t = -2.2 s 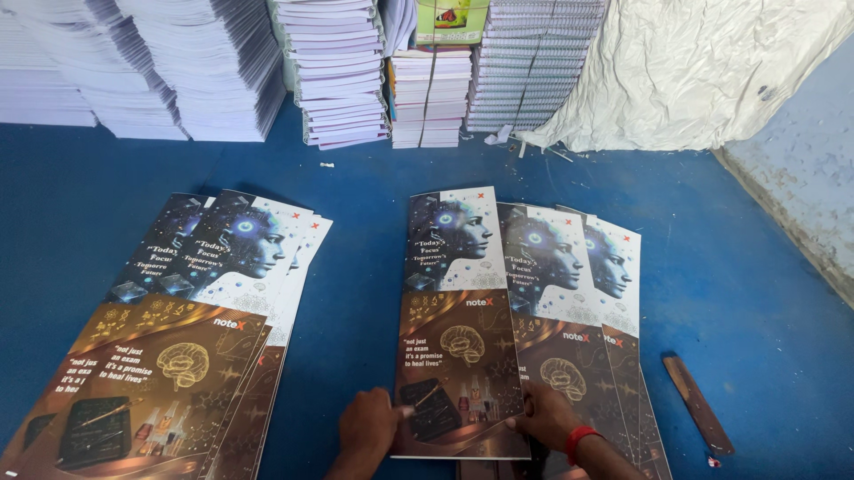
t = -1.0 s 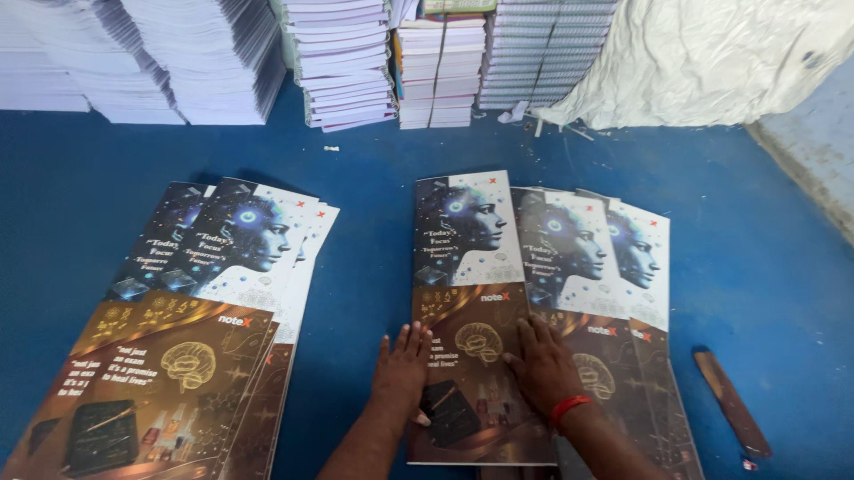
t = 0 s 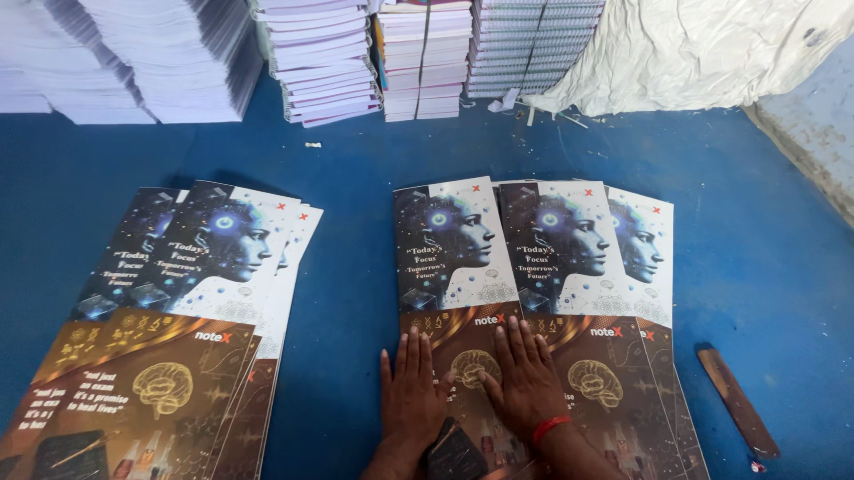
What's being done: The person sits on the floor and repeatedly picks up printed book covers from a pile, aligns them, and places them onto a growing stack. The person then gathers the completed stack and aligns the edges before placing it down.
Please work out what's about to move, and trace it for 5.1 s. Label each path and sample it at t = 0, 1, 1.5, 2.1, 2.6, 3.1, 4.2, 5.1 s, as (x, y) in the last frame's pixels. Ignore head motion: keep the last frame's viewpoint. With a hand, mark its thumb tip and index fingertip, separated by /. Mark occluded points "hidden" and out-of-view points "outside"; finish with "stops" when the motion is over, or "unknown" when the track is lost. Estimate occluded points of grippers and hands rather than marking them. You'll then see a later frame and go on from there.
left hand: (452, 372)/(422, 334) (440, 301)/(411, 275) (442, 278)/(409, 254) (440, 268)/(412, 242) (441, 268)/(413, 242) (437, 262)/(410, 236) (436, 226)/(401, 191) (433, 241)/(401, 215)
right hand: (482, 371)/(502, 326) (479, 370)/(495, 323) (478, 369)/(494, 322) (476, 359)/(492, 320) (480, 280)/(495, 245) (475, 300)/(495, 263) stops

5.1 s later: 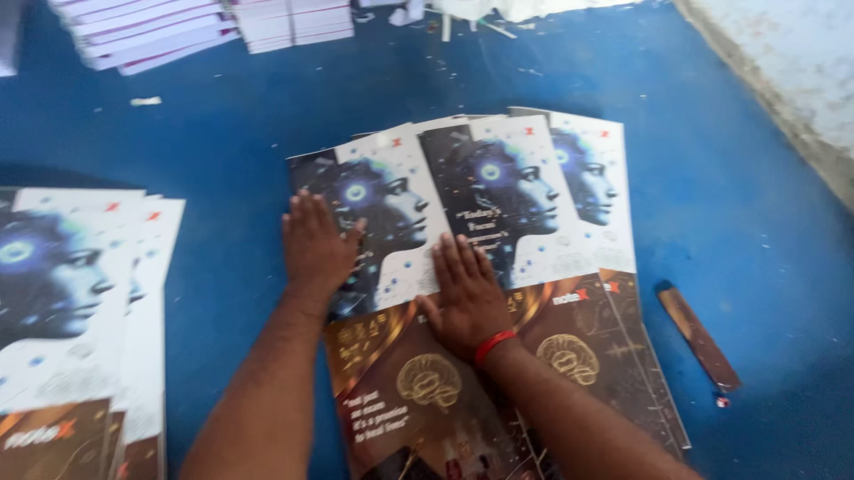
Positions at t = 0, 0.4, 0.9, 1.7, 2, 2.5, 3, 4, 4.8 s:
printed noteX notebook: (398, 317) (408, 323) (411, 332) (417, 331) (422, 329) (492, 299) (506, 318) (510, 320) (525, 316)
printed noteX notebook: (47, 387) (47, 387) (47, 387) (47, 387) (47, 387) (47, 387) outside (197, 403) (336, 331)
left hand: (360, 223)/(314, 194) (387, 300)/(342, 265) (411, 362)/(348, 329) (428, 409)/(364, 368) (431, 402)/(366, 358) (361, 463)/(334, 413) (173, 460)/(90, 458) (241, 456)/(196, 462) (270, 415)/(272, 415)
right hand: (421, 295)/(440, 243) (424, 300)/(444, 249) (425, 303)/(445, 252) (455, 348)/(459, 305) (484, 385)/(505, 327) (562, 342)/(584, 320) (514, 452)/(514, 362) (517, 450)/(516, 355) (519, 449)/(520, 354)

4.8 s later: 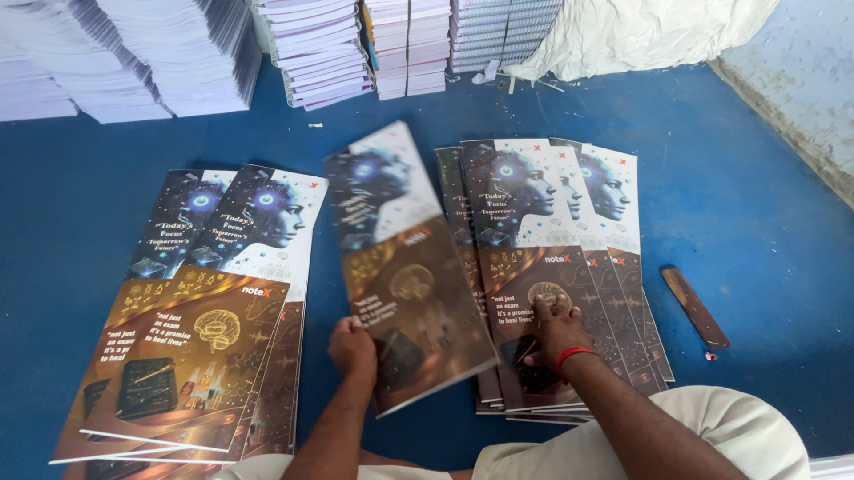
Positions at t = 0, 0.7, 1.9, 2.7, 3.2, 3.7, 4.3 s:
printed noteX notebook: (404, 261) (441, 274) (445, 277) (444, 276) (443, 271) (444, 279) (450, 287)
left hand: (355, 318)/(355, 322) (416, 365)/(388, 319) (411, 393)/(412, 333) (402, 375)/(402, 308) (404, 350)/(401, 278) (401, 359)/(393, 269) (428, 306)/(402, 279)
right hand: (528, 363)/(535, 294) (519, 321)/(523, 313) (503, 391)/(489, 308) (504, 390)/(487, 309) (503, 386)/(487, 308) (501, 385)/(489, 317) (466, 309)/(475, 269)

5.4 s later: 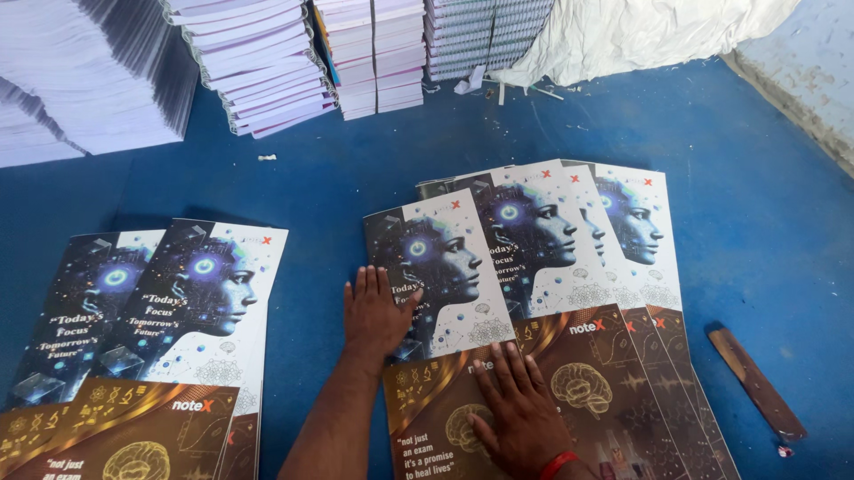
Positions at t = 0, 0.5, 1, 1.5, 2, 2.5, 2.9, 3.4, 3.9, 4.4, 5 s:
printed noteX notebook: (454, 373) (452, 369) (450, 367) (450, 368) (451, 372) (458, 388) (451, 387) (511, 345) (544, 352) (541, 357) (557, 351)
printed noteX notebook: (153, 407) (153, 407) (153, 407) (153, 407) (153, 407) (153, 407) (153, 407) (153, 407) (141, 403) (273, 388) (309, 373)
left hand: (419, 290)/(378, 266) (413, 267)/(374, 246) (406, 245)/(368, 227) (407, 235)/(370, 217) (424, 302)/(383, 275) (464, 426)/(415, 380) (415, 455)/(386, 443) (401, 461)/(386, 458) (262, 444)/(210, 421) (351, 431)/(317, 392) (317, 455)/(235, 461)
right hand: (470, 413)/(477, 359) (469, 412)/(477, 355) (467, 411)/(478, 356) (467, 409)/(479, 356) (468, 411)/(477, 355) (472, 414)/(479, 359) (506, 406)/(513, 358) (567, 379)/(571, 355) (562, 464)/(574, 376) stops

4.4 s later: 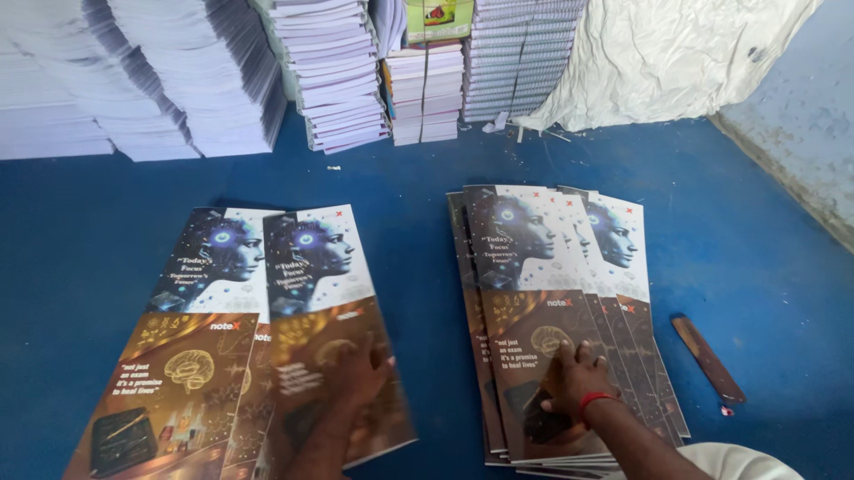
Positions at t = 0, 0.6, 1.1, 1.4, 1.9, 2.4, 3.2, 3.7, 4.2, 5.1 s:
printed noteX notebook: (330, 333) (354, 334) (356, 331) (357, 310) (450, 317) (466, 329) stops
left hand: (388, 361)/(364, 334) (358, 385)/(298, 381) (339, 370)/(307, 364) (327, 348)/(313, 340) (406, 348)/(401, 338) (430, 393)/(413, 341) (439, 421)/(412, 354) (440, 342)/(414, 321) (443, 315)/(414, 292) (441, 281)/(410, 260)
right hand: (544, 409)/(561, 339) (549, 409)/(566, 342) (550, 408)/(567, 341) (549, 406)/(565, 342) (529, 339)/(537, 343) (506, 378)/(505, 326) (482, 369)/(499, 320) (478, 368)/(497, 321) (480, 370)/(497, 321) (475, 365)/(494, 315)

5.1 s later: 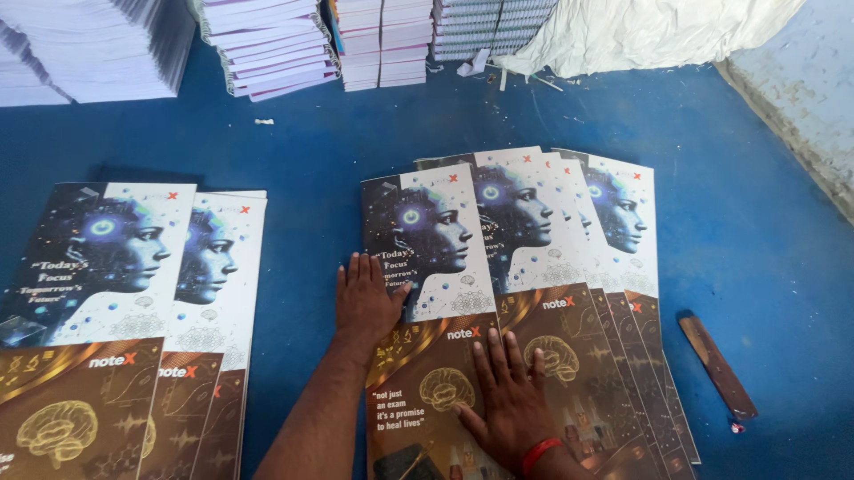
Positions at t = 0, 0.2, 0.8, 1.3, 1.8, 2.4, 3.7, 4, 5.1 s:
printed noteX notebook: (435, 343) (434, 341) (431, 338) (426, 339) (429, 339) (430, 341) (438, 344) (437, 334) (520, 318)
left hand: (409, 283)/(370, 255) (408, 272)/(369, 245) (405, 237)/(367, 213) (406, 238)/(363, 198) (407, 246)/(366, 192) (407, 259)/(366, 227) (406, 433)/(353, 420) (403, 451)/(350, 457) (317, 401)/(303, 380)
right hand: (457, 403)/(480, 341) (456, 402)/(479, 341) (453, 400)/(479, 339) (450, 403)/(477, 341) (454, 403)/(478, 340) (455, 399)/(478, 338) (459, 387)/(479, 335) (489, 376)/(513, 351) (509, 430)/(521, 360)

